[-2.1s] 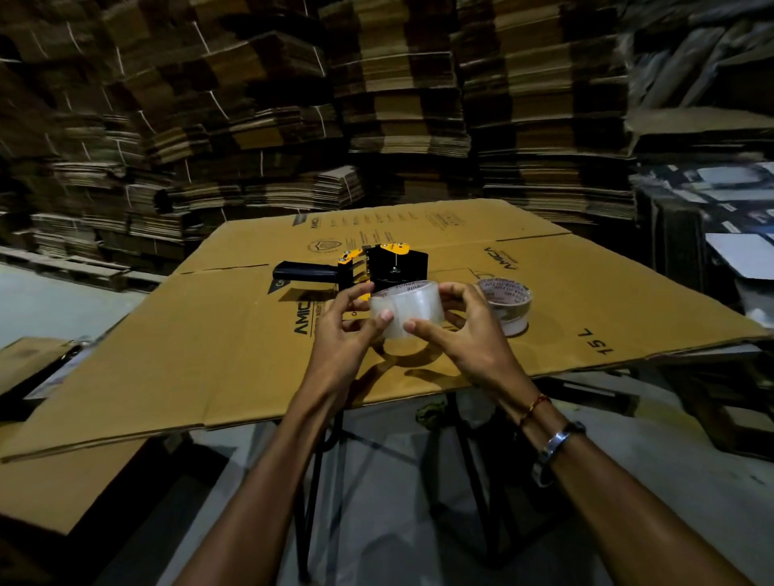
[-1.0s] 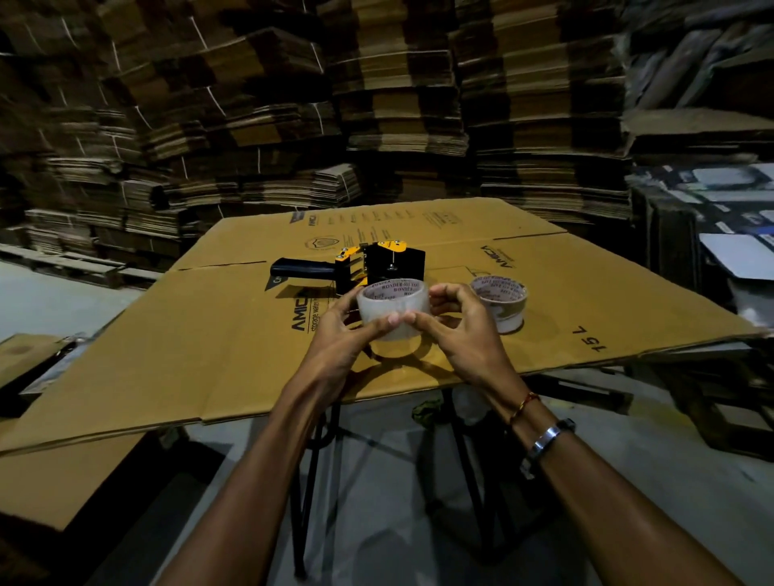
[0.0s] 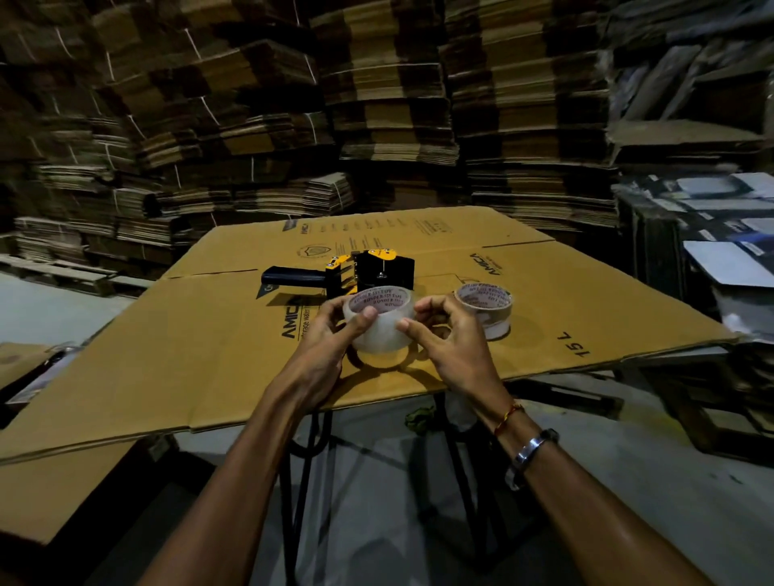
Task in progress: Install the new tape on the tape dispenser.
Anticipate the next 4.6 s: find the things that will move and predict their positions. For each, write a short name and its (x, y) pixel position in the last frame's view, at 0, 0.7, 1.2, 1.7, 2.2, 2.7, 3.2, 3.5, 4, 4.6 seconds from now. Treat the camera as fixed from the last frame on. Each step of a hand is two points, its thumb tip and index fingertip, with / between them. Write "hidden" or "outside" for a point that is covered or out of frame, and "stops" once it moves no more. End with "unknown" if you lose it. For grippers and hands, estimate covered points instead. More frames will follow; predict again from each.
full roll of clear tape: (379, 318) (378, 316) (380, 317) (387, 307) (423, 307) (417, 309) (411, 317) stops
left hand: (379, 314)/(364, 298) (389, 329)/(363, 291) (394, 325)/(359, 290) (373, 307)/(359, 292) (378, 302)/(373, 312) (382, 309)/(382, 310) (375, 316)/(375, 322) (373, 311)/(381, 315) (373, 312)/(378, 319) (363, 312)/(369, 319)
right hand: (403, 322)/(414, 307) (402, 322)/(405, 310) (404, 329)/(401, 314) (417, 289)/(426, 270) (428, 305)/(446, 280) (410, 320)/(441, 292) (405, 320)/(434, 299) (415, 315)/(440, 296) (413, 315)/(437, 295) (419, 311)/(429, 297)

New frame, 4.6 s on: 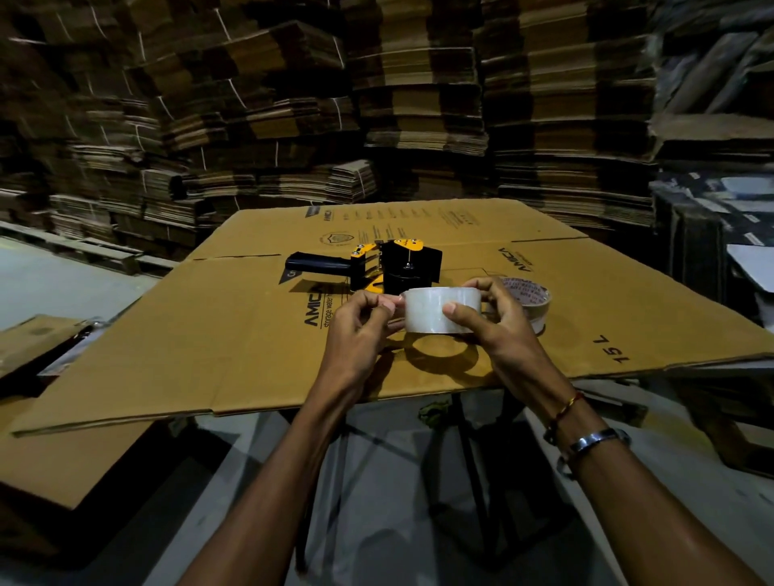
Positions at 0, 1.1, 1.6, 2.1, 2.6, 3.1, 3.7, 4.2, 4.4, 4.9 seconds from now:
full roll of clear tape: (441, 311) (441, 308) (408, 248) (408, 260) (409, 263) (414, 266) (416, 266) (434, 305) stops
black and yellow tape dispenser: (374, 266) (374, 266) (374, 266) (374, 266) (374, 266) (365, 245) (370, 258) (386, 293) stops
left hand: (390, 304)/(396, 311) (378, 302)/(383, 310) (351, 248)/(357, 254) (403, 284)/(374, 253) (403, 290)/(387, 257) (405, 294)/(390, 254) (339, 248)/(347, 231) (392, 278)/(379, 271) (390, 281)/(376, 276) (388, 283)/(375, 275)
right hand: (451, 306)/(459, 291) (445, 311)/(457, 290) (401, 251)/(421, 233) (403, 260)/(420, 242) (404, 282)/(430, 229) (408, 293)/(420, 231) (409, 295)/(421, 238) (433, 345)/(436, 271) (426, 344)/(438, 270) (420, 355)/(439, 270)

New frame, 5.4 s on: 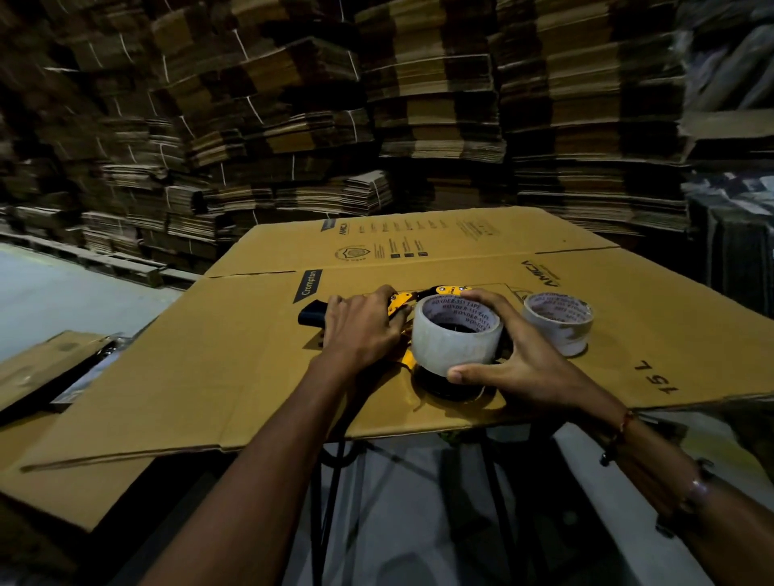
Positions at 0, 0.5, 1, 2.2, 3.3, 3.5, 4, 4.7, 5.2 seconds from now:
full roll of clear tape: (456, 335) (455, 337) (455, 337) (455, 340) (455, 346) (455, 346) (455, 348) (451, 361) (457, 353)
right hand: (449, 381)/(456, 295) (449, 383)/(455, 296) (451, 388)/(451, 299) (451, 385)/(456, 299) (449, 392)/(454, 304) (450, 393)/(455, 304) (449, 393)/(453, 306) (446, 407)/(450, 318) (444, 397)/(460, 310)

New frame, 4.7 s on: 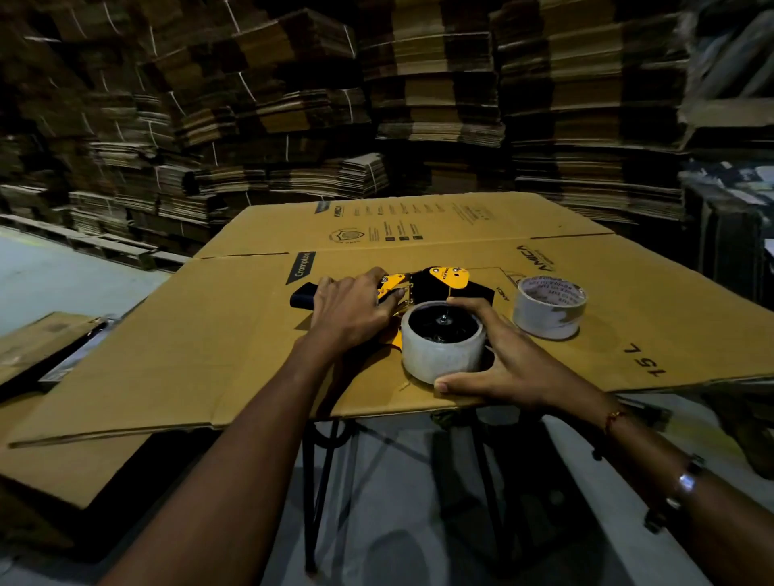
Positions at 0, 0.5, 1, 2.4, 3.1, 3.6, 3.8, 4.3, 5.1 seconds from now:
full roll of clear tape: (443, 342) (449, 334) (459, 321) (446, 295) (450, 300) (448, 300) (449, 300) (446, 301) (441, 297)
black and yellow tape dispenser: (397, 309) (402, 300) (399, 321) (403, 346) (452, 351) (450, 351) (450, 351) (443, 350) (433, 340)
left hand: (400, 285)/(383, 279) (405, 292)/(375, 284) (409, 345)/(387, 293) (370, 321)/(403, 293) (423, 323)/(424, 317) (440, 331)/(423, 325) (425, 326)/(423, 318) (422, 326)/(419, 321) (410, 355)/(396, 365)
right hand: (437, 387)/(442, 300) (436, 377)/(454, 292) (470, 329)/(466, 293) (429, 361)/(401, 348) (505, 306)/(462, 284) (475, 311)/(453, 296) (472, 313)/(451, 296) (433, 369)/(450, 276) (457, 364)/(462, 279)

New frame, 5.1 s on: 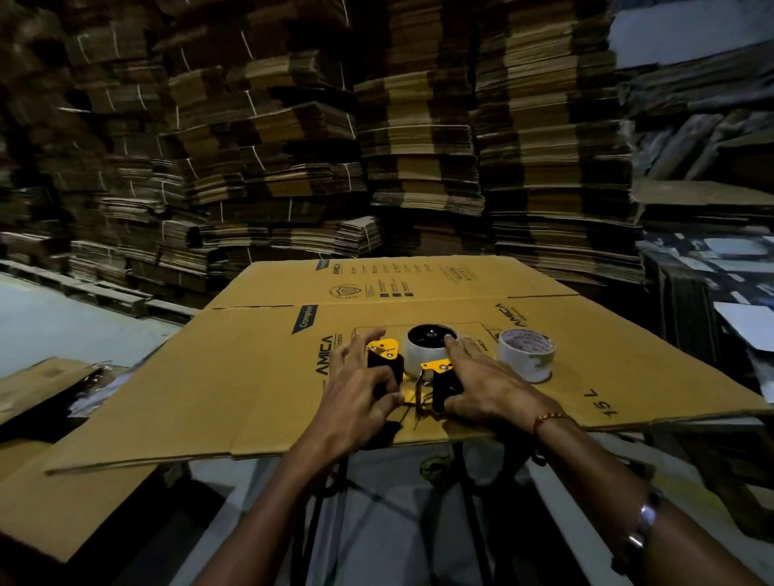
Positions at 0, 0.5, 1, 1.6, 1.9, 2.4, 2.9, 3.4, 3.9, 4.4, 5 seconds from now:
full roll of clear tape: (431, 346) (422, 348) (419, 351) (415, 349) stops
left hand: (405, 394)/(393, 402) (384, 397)/(373, 407) (364, 396)/(353, 402) (366, 388)/(360, 394) (377, 410)/(368, 414) (369, 399)/(362, 404) (368, 387)/(362, 391) (359, 391)/(349, 399) (363, 383)/(362, 387) stops
right hand: (444, 403)/(447, 331) (446, 401)/(444, 333) (452, 402)/(439, 333) (462, 396)/(436, 331) (465, 393)/(437, 330) (466, 393)/(436, 331) (466, 394)/(433, 333) (466, 391)/(436, 324) (464, 393)/(433, 329) (449, 391)/(422, 363) (424, 380)/(431, 339)

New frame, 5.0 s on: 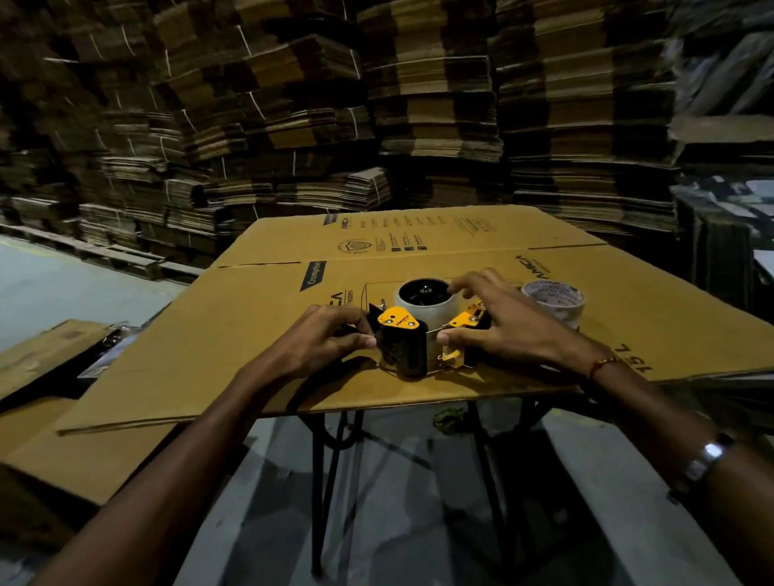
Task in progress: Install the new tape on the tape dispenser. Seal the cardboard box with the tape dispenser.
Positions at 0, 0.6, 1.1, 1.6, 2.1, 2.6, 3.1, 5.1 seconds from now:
full roll of clear tape: (426, 303) (428, 297) (428, 259) (466, 234) (483, 234) (487, 297) (476, 322) (488, 378)
black and yellow tape dispenser: (443, 343) (448, 335) (444, 297) (480, 274) (488, 282) (477, 338) (468, 365) (461, 398)
left hand: (372, 341)/(373, 346) (372, 331)/(375, 338) (376, 298)/(376, 300) (389, 283)/(394, 292) (408, 279)/(417, 289) (416, 325)/(437, 321) (428, 330)/(441, 322) (417, 385)/(456, 360)
right hand: (440, 337)/(447, 293) (477, 343)/(461, 333) (473, 301)/(462, 287) (510, 276)/(493, 260) (513, 285)/(511, 256) (496, 339)/(543, 315) (460, 394)/(522, 335) (462, 434)/(520, 387)

